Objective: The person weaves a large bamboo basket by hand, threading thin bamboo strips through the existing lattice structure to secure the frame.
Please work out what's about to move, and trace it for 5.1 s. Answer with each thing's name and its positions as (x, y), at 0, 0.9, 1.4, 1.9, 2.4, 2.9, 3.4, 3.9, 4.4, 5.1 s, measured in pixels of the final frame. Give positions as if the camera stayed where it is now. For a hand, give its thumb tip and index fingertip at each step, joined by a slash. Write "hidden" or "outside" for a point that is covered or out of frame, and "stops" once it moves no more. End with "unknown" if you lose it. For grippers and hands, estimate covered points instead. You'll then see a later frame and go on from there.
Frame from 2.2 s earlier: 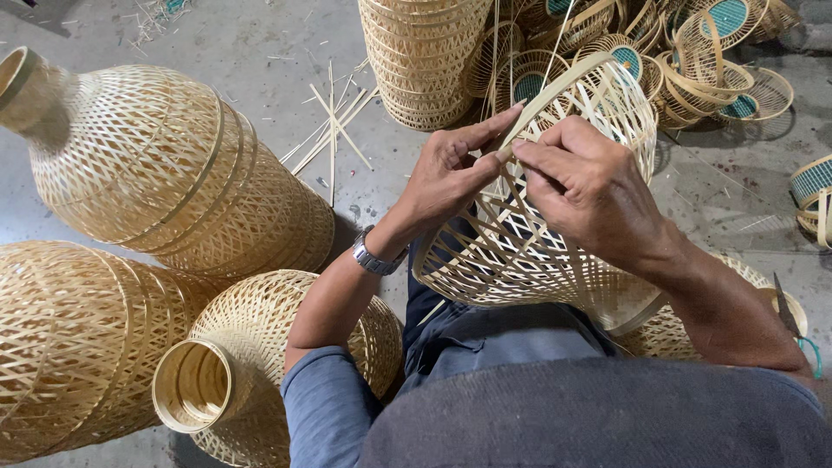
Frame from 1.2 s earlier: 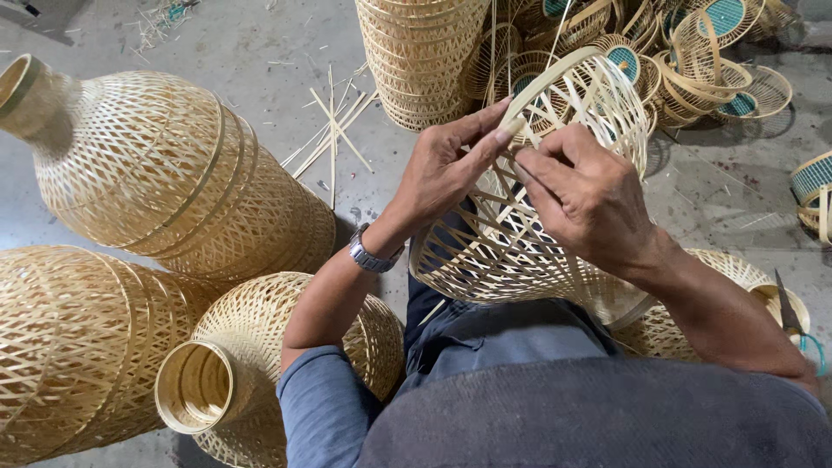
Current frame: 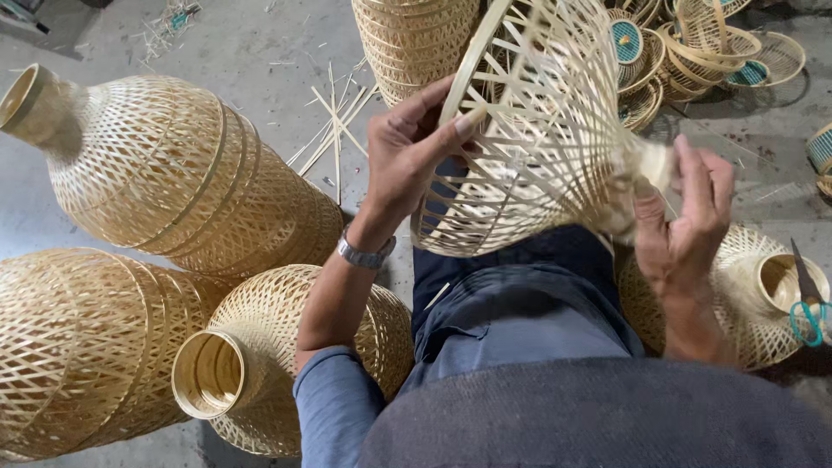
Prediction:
open-weave bamboo basket with narrow neck: (539, 133) (562, 126) (580, 125) (581, 130) (585, 138) (564, 150) stops
long thin bamboo strip: hidden hidden hidden hidden hidden (591, 218) (558, 199) (557, 198) (558, 202) (563, 203)
left hand: (463, 122)/(463, 81) (426, 144)/(414, 108) (448, 166)/(442, 131) (448, 171)/(439, 148) (451, 164)/(442, 142) (437, 116)/(427, 84) (435, 107)/(424, 75) (439, 107)/(428, 73) (433, 104)/(431, 76) (456, 119)/(436, 73)
right hand: (648, 193)/(674, 150) (657, 161)/(661, 155) (679, 167)/(688, 152) (680, 180)/(684, 162) (679, 180)/(689, 167) (646, 205)/(682, 177) (558, 208)/(584, 204) (566, 212)/(583, 209) stops

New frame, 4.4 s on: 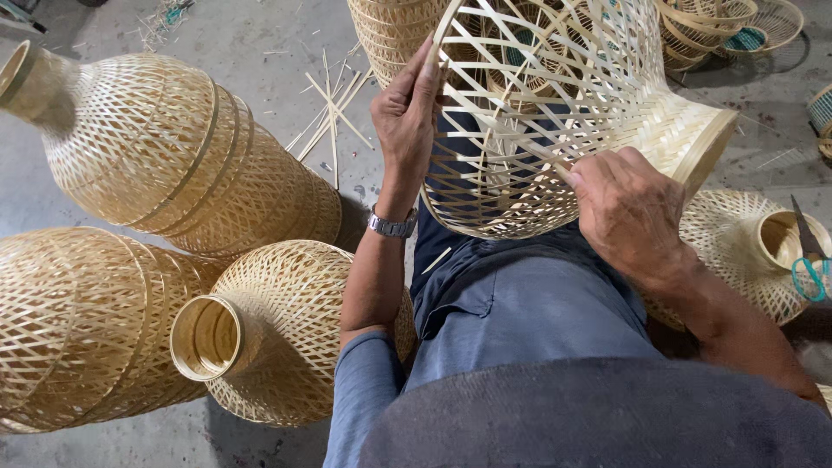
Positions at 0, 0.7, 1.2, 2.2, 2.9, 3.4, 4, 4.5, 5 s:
open-weave bamboo basket with narrow neck: (562, 113) (563, 112) (564, 114) (571, 111) (574, 112) (572, 112) (570, 111) (571, 112) (580, 112)
long thin bamboo strip: (562, 169) (567, 171) (566, 173) (574, 173) (574, 177) (571, 180) (567, 182) (569, 185) (556, 172)
left hand: (432, 72)/(430, 43) (456, 86)/(434, 40) (456, 86)/(437, 41) (441, 82)/(443, 48) (460, 86)/(445, 42) (444, 79)/(443, 46) (461, 93)/(443, 46) (447, 85)/(447, 52) (464, 102)/(465, 64)
right hand: (571, 177)/(582, 181) (574, 178)/(586, 181) (575, 183)/(588, 185) (584, 182)/(596, 186) (582, 182)/(597, 187) (580, 187)/(593, 192) (578, 190)/(592, 192) (577, 190)/(591, 194) (569, 164)/(589, 160)

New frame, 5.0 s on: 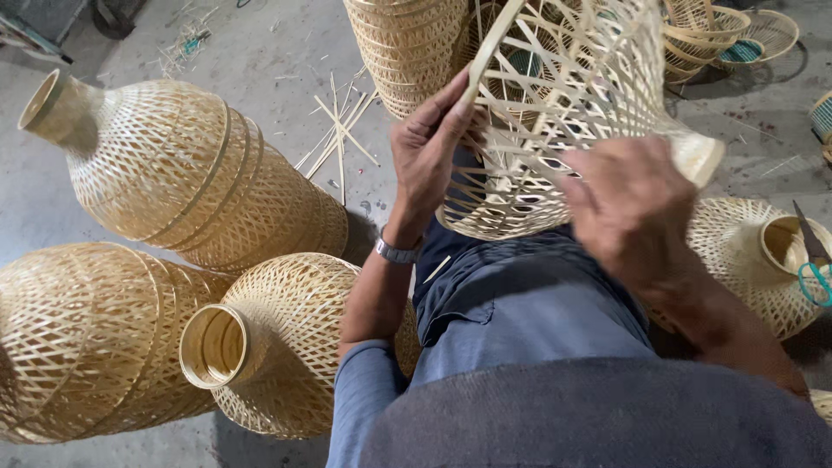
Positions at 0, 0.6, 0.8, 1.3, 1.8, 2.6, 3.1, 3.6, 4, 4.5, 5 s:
open-weave bamboo basket with narrow neck: (572, 117) (573, 114) (569, 114) (572, 114) (517, 96) (548, 109) (546, 108) (543, 107) stops
long thin bamboo strip: (551, 174) (494, 127) (489, 127) (494, 127) hidden hidden hidden (516, 152) (510, 146) stops
left hand: (462, 110)/(463, 74) (472, 119)/(478, 90) (470, 118)/(475, 87) (480, 127)/(475, 91) (401, 116)/(394, 89) (425, 134)/(422, 111) (444, 154)/(471, 134) (443, 151)/(478, 139) (438, 143)/(474, 135) stops
right hand: (564, 167)/(582, 163) (507, 141)/(506, 130) (506, 146)/(503, 134) (495, 141)/(509, 134) (653, 127)/(697, 98) (644, 111)/(661, 99) (651, 125)/(670, 103) (522, 163)/(522, 146) (522, 152)/(519, 138) (507, 145)/(505, 132) (517, 146)/(515, 134)

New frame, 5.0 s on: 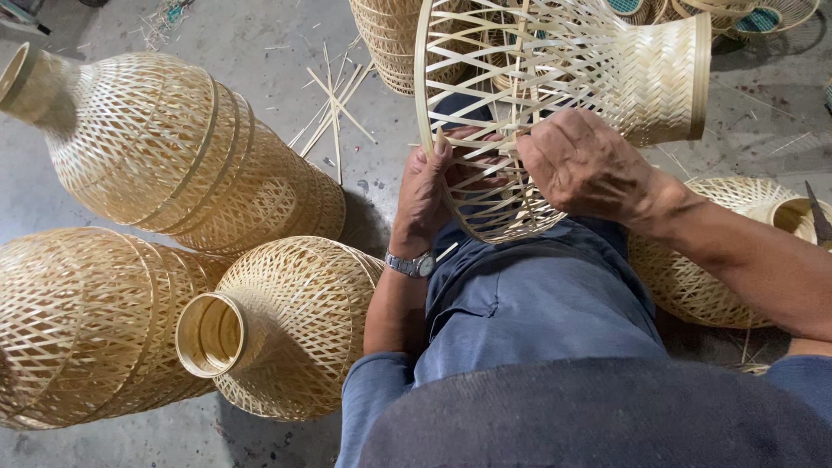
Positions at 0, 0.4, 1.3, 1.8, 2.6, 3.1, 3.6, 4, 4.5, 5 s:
open-weave bamboo basket with narrow neck: (550, 96) (554, 100) (541, 97) (522, 96) (522, 97) (517, 95) (514, 97) (510, 101) (515, 105) (531, 115)
long thin bamboo strip: (517, 137) (520, 143) (521, 141) (521, 138) (522, 134) (515, 126) (520, 125) (549, 135) (584, 148) (591, 197)
left hand: (442, 139)/(478, 130) (443, 140)/(480, 135) (434, 131)/(461, 139) (403, 107)/(427, 104) (401, 107)/(427, 104) (396, 105)/(423, 98) (404, 135)/(462, 111) (395, 137)/(462, 115) (371, 120)/(399, 95) (393, 80)/(389, 48)
right hand: (525, 141)/(523, 129) (518, 151)/(522, 142) (508, 143)/(522, 137) (566, 95)/(580, 69) (521, 139)/(524, 123) (521, 131)/(515, 108) (531, 129)/(519, 107) (580, 116)/(607, 71) (619, 82)/(645, 36) (603, 116)/(628, 61)

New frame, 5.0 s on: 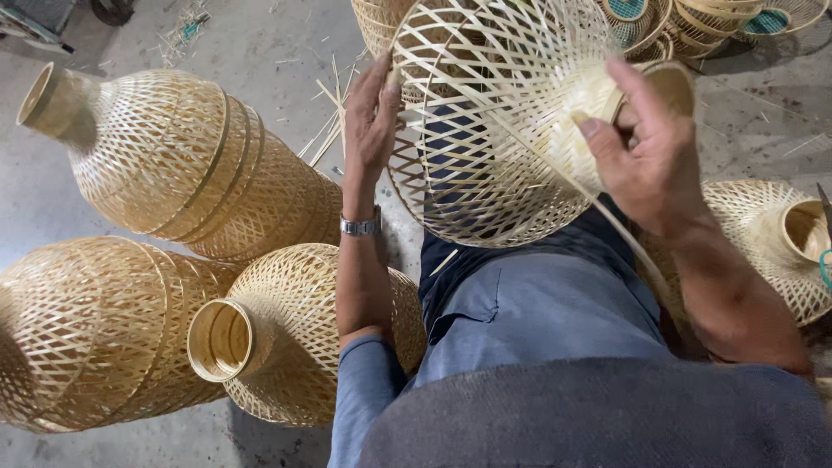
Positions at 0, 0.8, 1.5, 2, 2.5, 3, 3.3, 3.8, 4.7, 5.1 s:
open-weave bamboo basket with narrow neck: (523, 114) (519, 118) (524, 111) (514, 92) (518, 104) (517, 101) (522, 103) stops
long thin bamboo strip: (582, 192) (593, 180) (602, 172) (604, 141) (575, 146) (578, 147) (582, 151) (586, 153) (593, 165) (595, 158)
left hand: (391, 85)/(387, 55) (383, 63)/(345, 22) (361, 147)/(460, 109) (371, 130)/(457, 104) (382, 143)/(462, 124) (378, 150)/(453, 121) (387, 145)/(451, 122) (387, 143)/(457, 122) (386, 147)/(455, 117) (385, 150)/(457, 117)
right hand: (589, 113)/(611, 60) (619, 103)/(638, 56) (645, 105)/(663, 64) (558, 147)/(525, 96) (566, 182)/(512, 107) (572, 181)/(516, 114) (572, 183)/(521, 116) (577, 188)/(528, 114) (579, 175)/(546, 116) (550, 121)/(547, 113)

